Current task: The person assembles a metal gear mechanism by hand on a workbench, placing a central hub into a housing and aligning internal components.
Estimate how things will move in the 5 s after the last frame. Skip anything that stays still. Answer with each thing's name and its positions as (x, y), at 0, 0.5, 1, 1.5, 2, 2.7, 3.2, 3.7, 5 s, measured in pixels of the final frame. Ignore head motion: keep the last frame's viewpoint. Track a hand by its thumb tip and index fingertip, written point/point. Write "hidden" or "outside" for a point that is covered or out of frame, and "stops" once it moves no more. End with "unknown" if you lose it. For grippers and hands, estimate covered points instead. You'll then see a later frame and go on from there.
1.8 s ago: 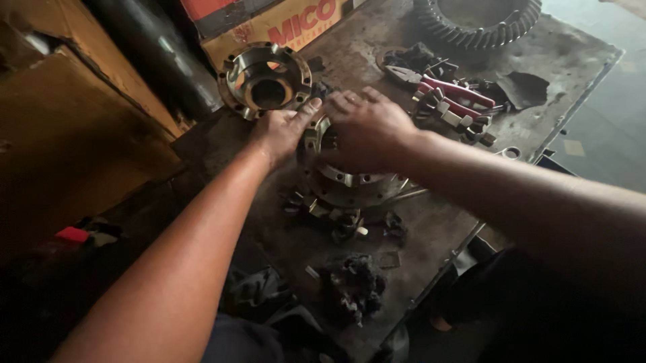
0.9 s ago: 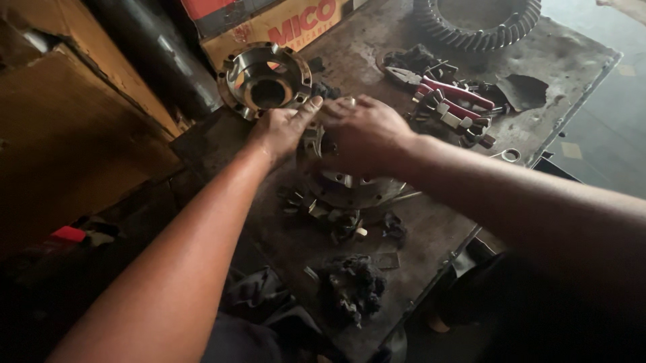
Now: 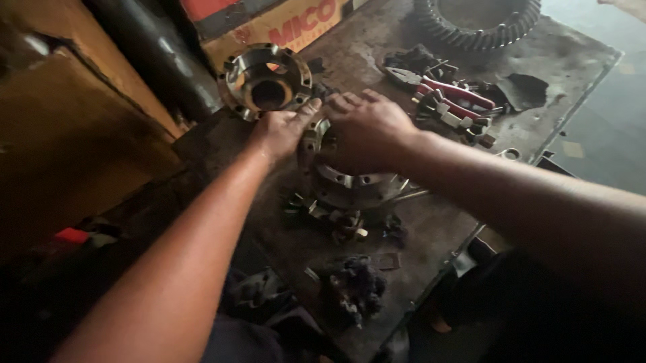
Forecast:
right hand: (311, 161)/(329, 109) (304, 168)/(319, 104) (310, 161)/(334, 105) (302, 174)/(302, 121) (312, 155)/(322, 99) (314, 152)/(327, 99) (304, 176)/(309, 116) (315, 154)/(329, 98) (311, 172)/(320, 113)

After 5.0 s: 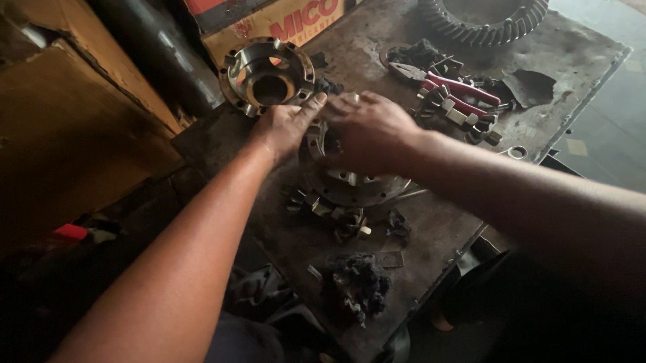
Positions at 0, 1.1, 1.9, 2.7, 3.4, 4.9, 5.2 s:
left hand: (322, 99)/(303, 134) (325, 99)/(311, 132) (323, 99)/(308, 133) (324, 98)/(316, 123) stops
right hand: (315, 170)/(324, 109) (315, 164)/(329, 101) (314, 150)/(336, 92) (305, 178)/(305, 114) (306, 173)/(302, 116) (315, 171)/(317, 110) (303, 177)/(308, 118)

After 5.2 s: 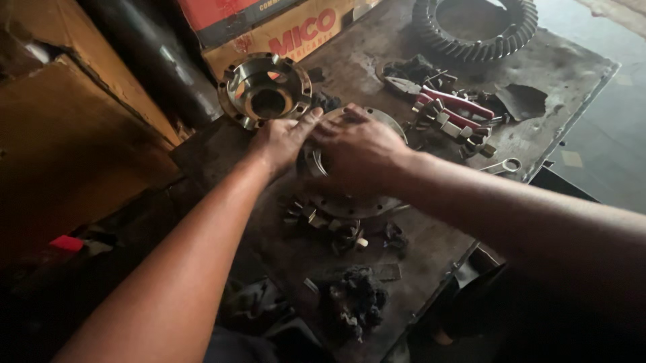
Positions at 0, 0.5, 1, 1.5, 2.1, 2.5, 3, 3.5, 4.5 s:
left hand: (318, 115)/(308, 138) (317, 116)/(304, 146) (321, 115)/(303, 147) (320, 115)/(305, 144) (315, 113)/(308, 138) (314, 111)/(309, 136) (315, 106)/(315, 128) (311, 103)/(321, 126) (338, 127)/(324, 125)
right hand: (300, 191)/(305, 134) (309, 162)/(332, 111) (309, 196)/(315, 143) (308, 180)/(320, 122) (300, 194)/(307, 125) (298, 191)/(300, 127) (311, 166)/(328, 107) (303, 191)/(310, 121) (352, 104)/(351, 94)

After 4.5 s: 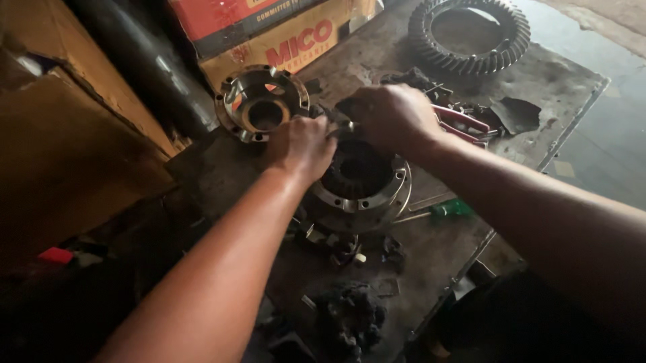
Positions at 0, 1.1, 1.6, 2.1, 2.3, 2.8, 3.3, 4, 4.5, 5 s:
small piece of black sandpaper: (338, 116) (322, 136) (319, 133) (332, 125) (329, 131) (322, 136) (324, 136) (308, 143) (315, 149) (321, 141)
left hand: (334, 136)/(320, 134) (321, 152)/(310, 148) (317, 141)/(314, 138) (325, 144)/(320, 136) (324, 146)/(309, 154) (319, 152)/(311, 152) (322, 155)/(309, 148) (302, 141)/(296, 144) (322, 162)/(301, 154) (315, 147)/(306, 144)
right hand: (348, 114)/(347, 104) (339, 144)/(321, 136) (337, 134)/(324, 131) (346, 113)/(334, 102) (343, 119)/(329, 116) (336, 134)/(316, 127) (347, 130)/(333, 125) (330, 173)/(304, 144) (327, 153)/(310, 143) (331, 149)/(315, 132)

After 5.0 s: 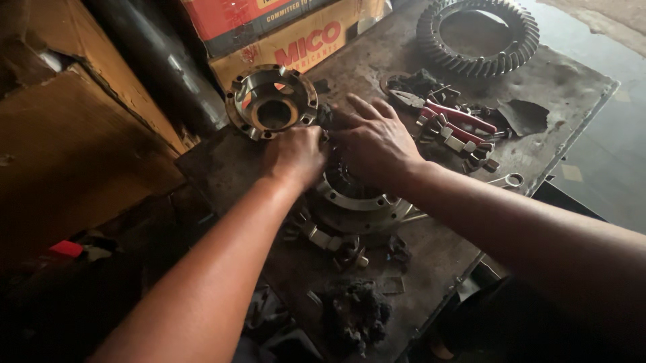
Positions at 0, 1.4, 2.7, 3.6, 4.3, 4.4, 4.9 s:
left hand: (323, 146)/(314, 143) (332, 147)/(323, 131) (330, 143)/(319, 138) (331, 143)/(322, 129) (327, 141)/(316, 133) (328, 142)/(317, 137) (331, 146)/(322, 109)
right hand: (339, 148)/(323, 131) (334, 173)/(326, 129) (336, 145)/(321, 132) (334, 177)/(329, 128) (327, 171)/(322, 120) (330, 173)/(321, 117) (338, 154)/(325, 127)

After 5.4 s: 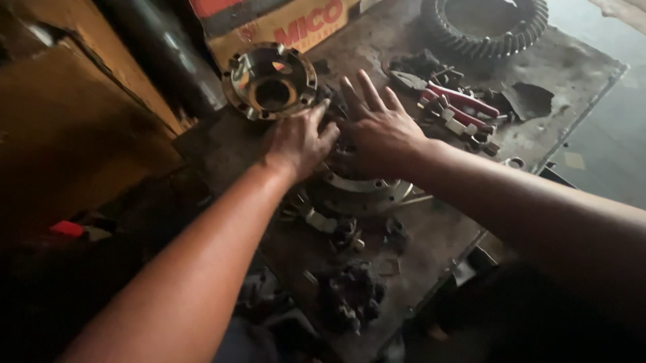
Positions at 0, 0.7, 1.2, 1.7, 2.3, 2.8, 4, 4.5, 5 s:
left hand: (340, 124)/(325, 96) (330, 127)/(316, 124) (330, 127)/(314, 122) (329, 128)/(316, 121) (339, 131)/(322, 114) (329, 127)/(316, 119) (334, 134)/(316, 125) stops
right hand: (334, 165)/(336, 122) (332, 162)/(318, 108) (331, 159)/(321, 113) (338, 167)/(326, 117) (336, 161)/(327, 124) (335, 169)/(322, 104) (332, 147)/(332, 113) (331, 170)/(329, 115) (332, 163)/(321, 107)

